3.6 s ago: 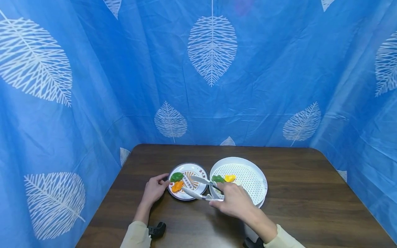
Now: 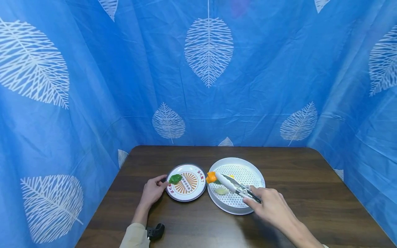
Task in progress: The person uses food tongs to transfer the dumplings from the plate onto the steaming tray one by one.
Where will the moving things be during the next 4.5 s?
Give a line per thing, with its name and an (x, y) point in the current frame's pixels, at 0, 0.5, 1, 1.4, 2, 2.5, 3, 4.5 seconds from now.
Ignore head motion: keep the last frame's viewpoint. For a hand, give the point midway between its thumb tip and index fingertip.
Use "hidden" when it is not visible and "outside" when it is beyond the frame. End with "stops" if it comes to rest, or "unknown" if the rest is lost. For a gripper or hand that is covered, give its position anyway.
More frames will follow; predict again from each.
metal food tongs: (238, 189) (259, 187) (266, 188) (266, 188) (266, 189) (249, 186) (232, 183) (196, 183)
orange dumpling: (212, 177) (231, 172) (240, 175) (240, 176) (243, 177) stops
right hand: (247, 195) (268, 193) (274, 193) (274, 193) (274, 194) (255, 191) (239, 187) (200, 186)

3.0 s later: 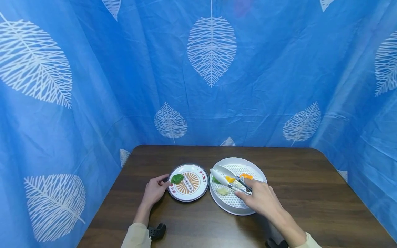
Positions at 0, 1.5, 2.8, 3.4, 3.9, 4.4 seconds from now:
metal food tongs: (234, 183) (198, 183) (206, 185) (228, 187) (244, 191) (258, 193)
green dumpling: (177, 178) (177, 178) (185, 177) (206, 176) (223, 178) (236, 180)
right hand: (241, 187) (202, 186) (212, 192) (236, 191) (252, 196) (266, 198)

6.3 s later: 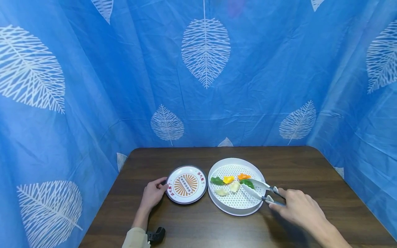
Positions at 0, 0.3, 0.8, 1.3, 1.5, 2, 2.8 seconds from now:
metal food tongs: (267, 194) (265, 191) (242, 190) (209, 202) (201, 203) (197, 202) (196, 201)
right hand: (275, 198) (272, 195) (248, 195) (217, 209) (208, 210) (199, 207) (199, 209)

